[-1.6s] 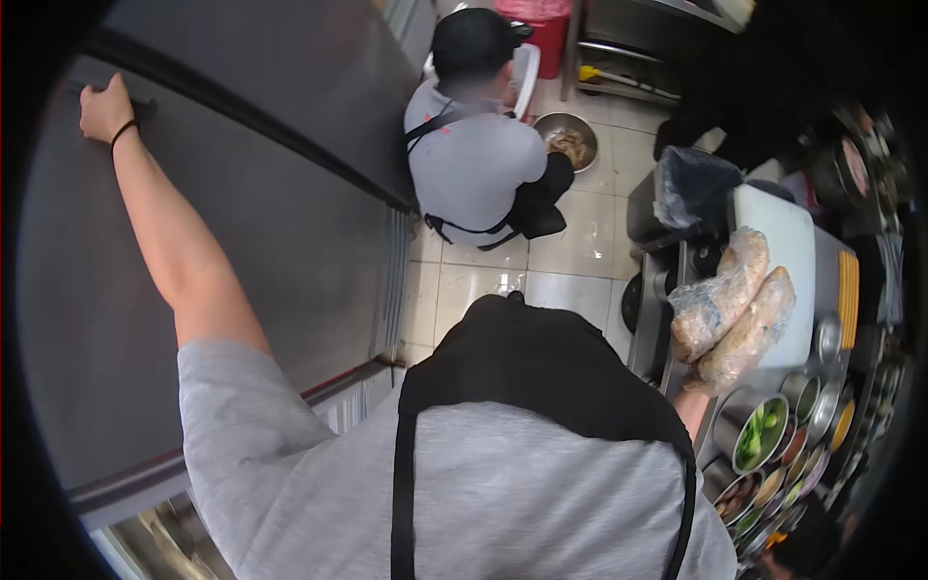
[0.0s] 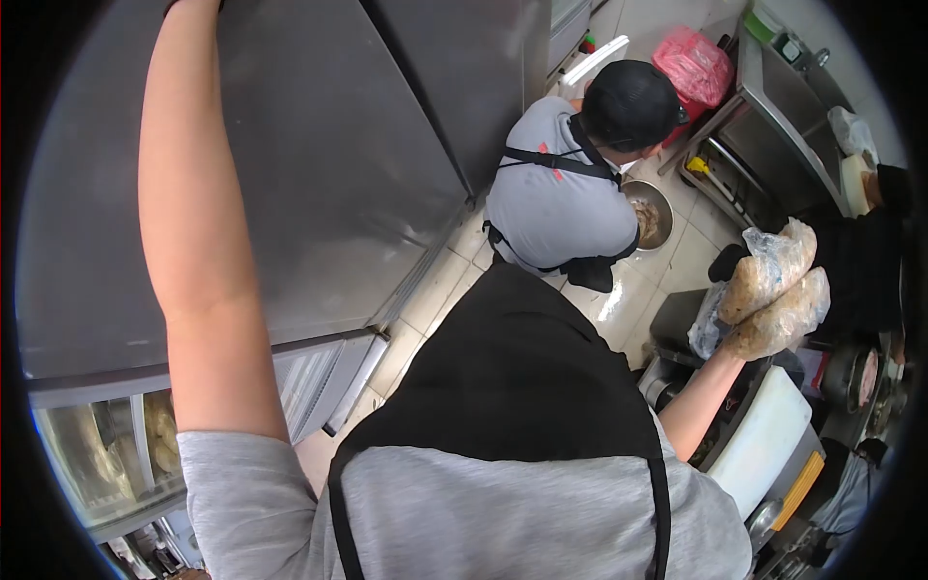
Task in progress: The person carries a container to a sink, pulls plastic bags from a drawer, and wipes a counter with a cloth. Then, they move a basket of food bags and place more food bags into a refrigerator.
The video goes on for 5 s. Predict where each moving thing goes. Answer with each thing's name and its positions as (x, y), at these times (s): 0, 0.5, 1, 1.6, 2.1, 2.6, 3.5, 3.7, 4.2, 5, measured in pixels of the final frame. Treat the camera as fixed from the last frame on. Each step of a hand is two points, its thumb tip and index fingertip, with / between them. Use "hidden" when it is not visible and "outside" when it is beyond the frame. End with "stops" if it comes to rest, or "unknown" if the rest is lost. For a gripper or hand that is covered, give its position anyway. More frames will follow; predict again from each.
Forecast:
grey refrigerator door: hidden (292, 172) (302, 181) (299, 223) (260, 495) (188, 508) (155, 535) stops
clear plastic bag of beige food: hidden hidden hidden (781, 303) (637, 289) (440, 323) (388, 340) (364, 357) (338, 422) (414, 355)
clear plastic bag of beige food: hidden hidden hidden (798, 345) (691, 280) (478, 289) (404, 286) (381, 270) (277, 279) (353, 382)

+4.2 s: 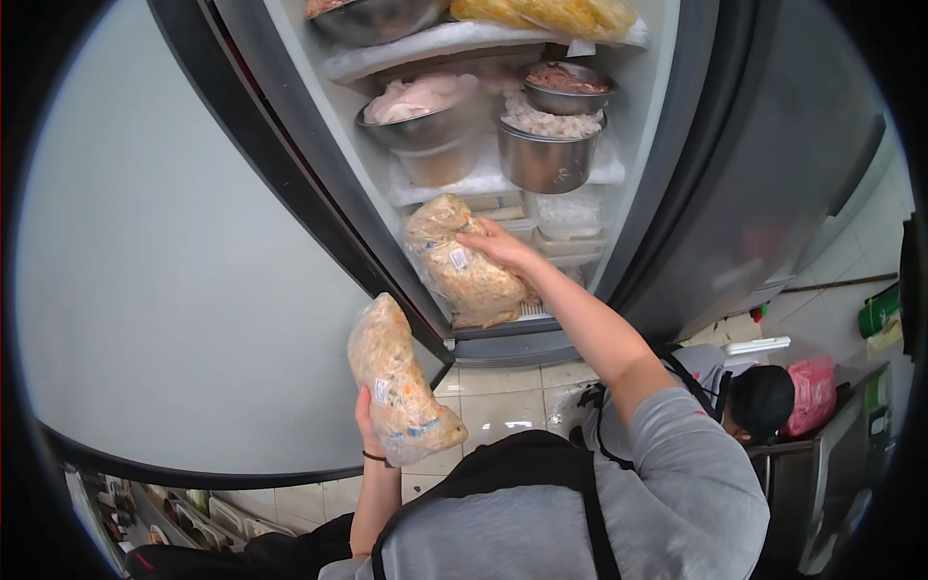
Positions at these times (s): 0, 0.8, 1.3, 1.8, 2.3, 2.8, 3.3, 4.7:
clear plastic bag of beige food: (397, 383) (478, 402) (473, 395) (473, 353) (421, 284) (441, 247) (450, 231) (471, 207)
clear plastic bag of beige food: (464, 264) (431, 373) (421, 376) (407, 332) (476, 270) (496, 234) (491, 219) (507, 203)
clear plastic tray of white rolls: (502, 212) (502, 212) (463, 222) (486, 249) (530, 238) (530, 238) (470, 249) (475, 228)
left hand: (359, 380)/(395, 363) (392, 365)/(425, 348) (392, 370)/(430, 358) (373, 316)/(420, 299) (426, 222)/(453, 230) (427, 207)/(423, 204) (442, 232)/(444, 210) (275, 488)/(274, 484)
right hand: (459, 235)/(459, 221) (425, 358)/(428, 330) (477, 232)/(483, 220) (485, 287)/(491, 282) (492, 236)/(466, 243) (504, 205)/(495, 210) (501, 220)/(502, 202) (572, 380)/(574, 371)

